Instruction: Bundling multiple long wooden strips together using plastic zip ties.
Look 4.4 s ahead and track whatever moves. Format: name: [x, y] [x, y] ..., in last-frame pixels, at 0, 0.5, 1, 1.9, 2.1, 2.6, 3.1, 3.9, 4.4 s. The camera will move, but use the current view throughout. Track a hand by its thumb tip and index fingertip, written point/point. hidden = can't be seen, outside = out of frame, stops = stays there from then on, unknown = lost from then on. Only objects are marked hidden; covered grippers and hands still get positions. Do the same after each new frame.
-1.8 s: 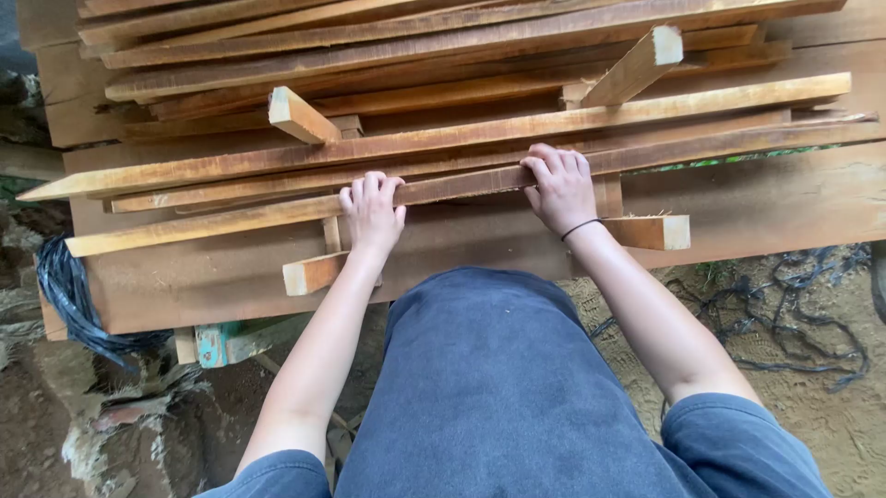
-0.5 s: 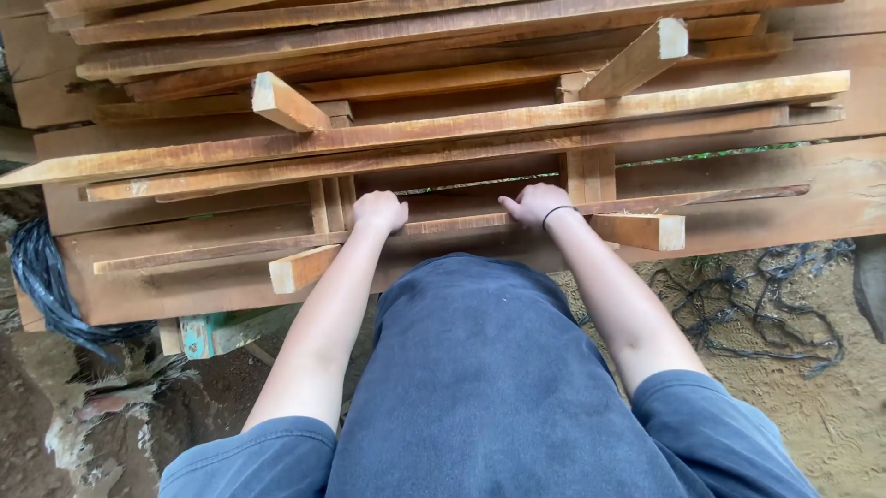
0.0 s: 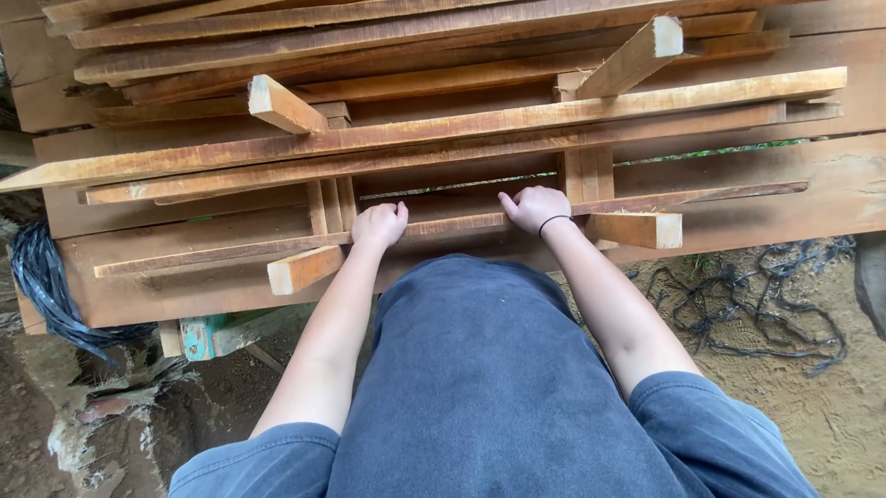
orange-tan wooden strip: [440, 152] [440, 152] [440, 152] [440, 152] [440, 152] [445, 149] [443, 148] [455, 187] [458, 197]
left hand: [400, 206]/[396, 222] [397, 221]/[395, 225] [403, 214]/[395, 232] [398, 195]/[391, 210] [403, 205]/[400, 202] [392, 181]/[391, 154] [399, 175]/[390, 146] [397, 205]/[389, 182] [404, 216]/[390, 201]
right hand: [502, 198]/[516, 218] [502, 221]/[518, 213] [498, 194]/[515, 216] [511, 192]/[524, 203] [509, 187]/[517, 171] [517, 155]/[521, 127] [511, 157]/[517, 132] [516, 196]/[519, 170] [511, 199]/[523, 176]

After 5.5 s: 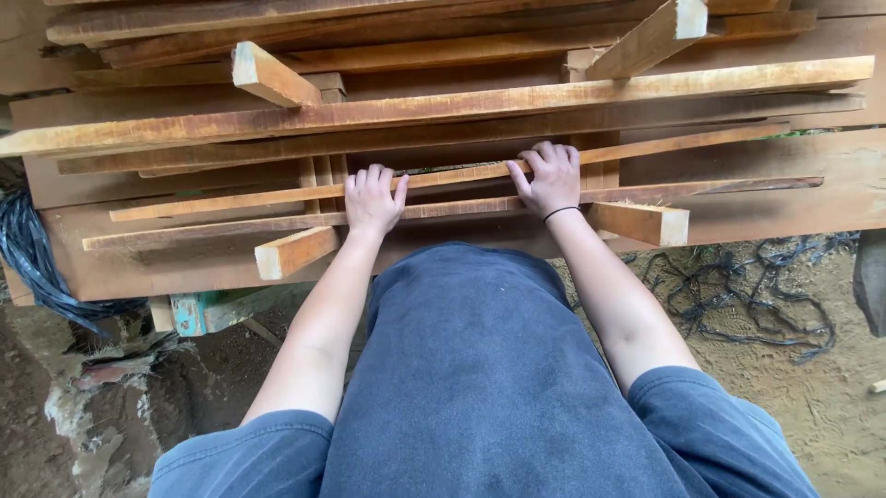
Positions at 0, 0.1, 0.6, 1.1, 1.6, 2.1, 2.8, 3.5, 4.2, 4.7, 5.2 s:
orange-tan wooden strip: [451, 176] [451, 178] [452, 193] stops
weathered brown tapered wooden strip: [460, 137] [460, 137] [460, 137] [460, 137] [460, 137] [456, 129] [465, 153] [457, 151] [459, 152] [458, 179] [456, 177]
left hand: [408, 179]/[390, 176] [403, 176]/[389, 183] [403, 178]/[391, 199] [397, 183]/[390, 202] [406, 179]/[400, 145] [399, 166]/[387, 129] [398, 170]/[384, 140] [403, 175]/[397, 150] [411, 151]/[395, 153] [402, 167]/[392, 185] [411, 169]/[399, 175]
right hand: [508, 163]/[522, 156] [509, 161]/[522, 161] [504, 169]/[525, 184] [508, 188]/[521, 183] [514, 171]/[528, 138] [515, 151]/[533, 121] [519, 164]/[528, 136] [520, 158]/[527, 128] [507, 148]/[522, 138] [501, 164]/[521, 175] [511, 156]/[524, 156]

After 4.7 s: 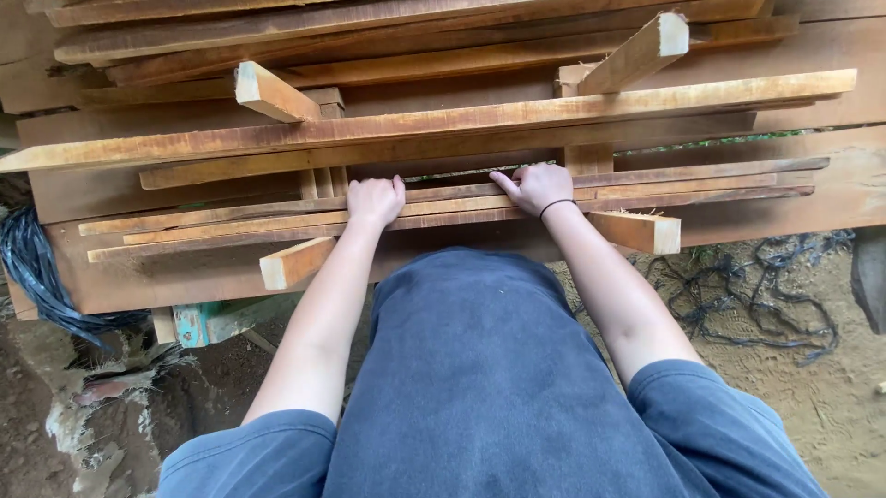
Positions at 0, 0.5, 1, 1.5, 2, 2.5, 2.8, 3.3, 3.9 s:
long pointed wooden strip: [426, 122] [426, 122] [426, 122] [426, 122] [426, 122] [431, 128] [443, 206] [446, 219] [452, 212]
left hand: [398, 181]/[388, 198] [406, 184]/[395, 189] [407, 184]/[387, 177] [405, 184]/[391, 182] [400, 181]/[394, 191] [392, 143]/[387, 122] [394, 234]/[393, 205] [402, 233]/[402, 213] [401, 231]/[397, 204]
right hand: [496, 177]/[516, 188] [505, 171]/[519, 170] [502, 169]/[516, 162] [508, 162]/[522, 173] [500, 178]/[513, 180] [520, 141]/[530, 111] [534, 218]/[538, 192] [528, 220]/[527, 203] [523, 224]/[524, 192]

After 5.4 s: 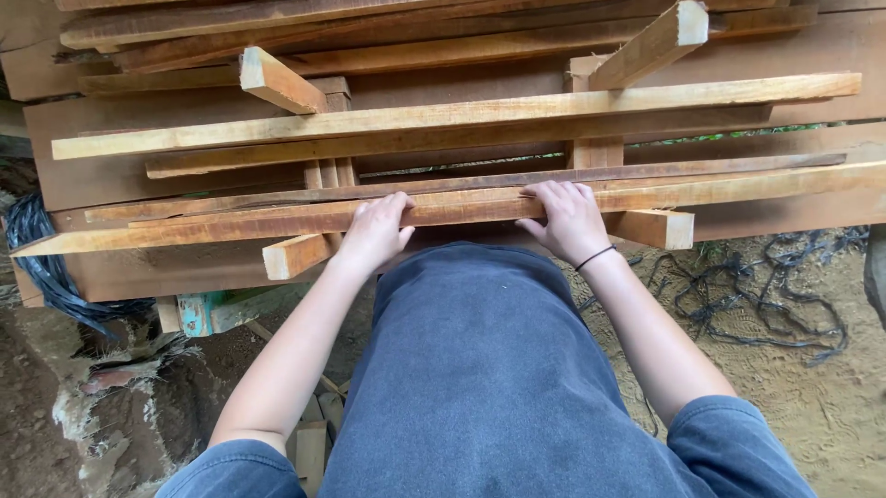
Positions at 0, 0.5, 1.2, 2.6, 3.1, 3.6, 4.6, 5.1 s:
long pale wooden strip: [457, 113] [457, 113] [465, 108] [469, 214] [459, 222] [461, 216] [469, 204] [466, 204]
left hand: [409, 232]/[410, 207] [422, 228]/[417, 213] [400, 140]/[384, 99] [394, 230]/[399, 212] [399, 243]/[401, 221] [391, 232]/[397, 214] [406, 222]/[403, 201] [425, 226]/[404, 192]
right hand: [527, 224]/[526, 190] [524, 219]/[521, 203] [511, 131]/[526, 95] [537, 222]/[538, 207] [537, 231]/[535, 212] [526, 225]/[525, 204] [530, 209]/[527, 190] [516, 232]/[521, 179]

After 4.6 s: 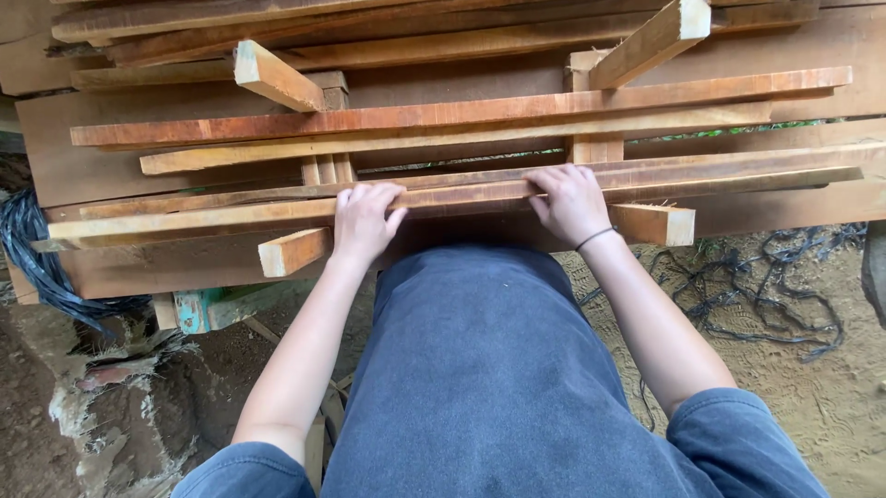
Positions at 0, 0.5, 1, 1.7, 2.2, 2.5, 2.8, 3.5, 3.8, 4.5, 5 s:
short yellow wooden strip: [457, 137] [457, 137] [457, 137] [457, 137] [457, 137] [457, 137] [459, 134] [460, 143] [456, 158] stops
left hand: [405, 213]/[402, 192] [424, 217]/[402, 183] [418, 160]/[405, 147] [418, 148]/[399, 106] [418, 152]/[415, 135] [418, 148]/[399, 117] [424, 147]/[396, 112] [417, 140]/[413, 141] [425, 162]/[414, 160] [416, 147]/[403, 171] [413, 151]/[400, 159]
right hand: [530, 198]/[527, 179] [516, 222]/[520, 168] [511, 156]/[527, 144] [512, 138]/[532, 96] [515, 140]/[520, 123] [486, 139]/[499, 97] [455, 133]/[474, 114] [462, 125]/[477, 98] [496, 131]/[507, 133] [508, 146]/[526, 159] [504, 147]/[524, 141]

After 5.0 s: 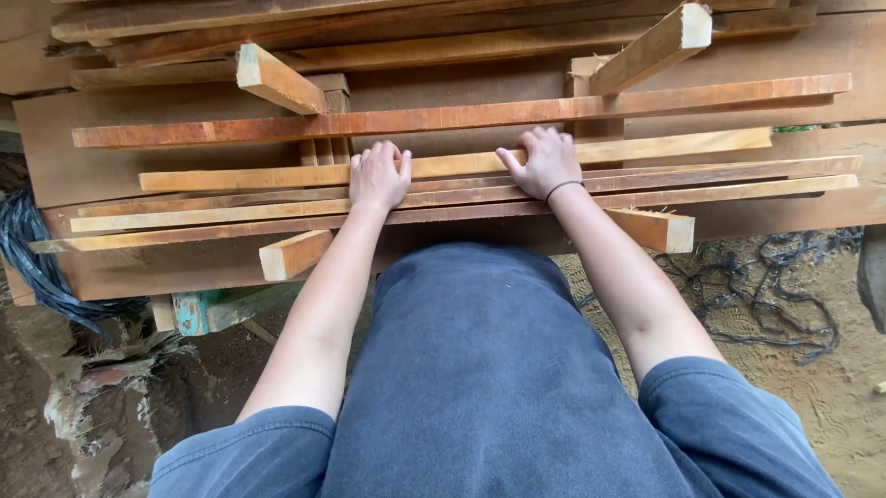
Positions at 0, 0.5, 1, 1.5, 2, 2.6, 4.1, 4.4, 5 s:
right hand: [499, 153]/[520, 147] [514, 161]/[521, 169] [499, 163]/[515, 174] [509, 157]/[521, 158] [504, 157]/[522, 157] [514, 165]/[525, 169] [507, 167]/[519, 151] [507, 160]/[517, 147] [507, 164]/[511, 161]

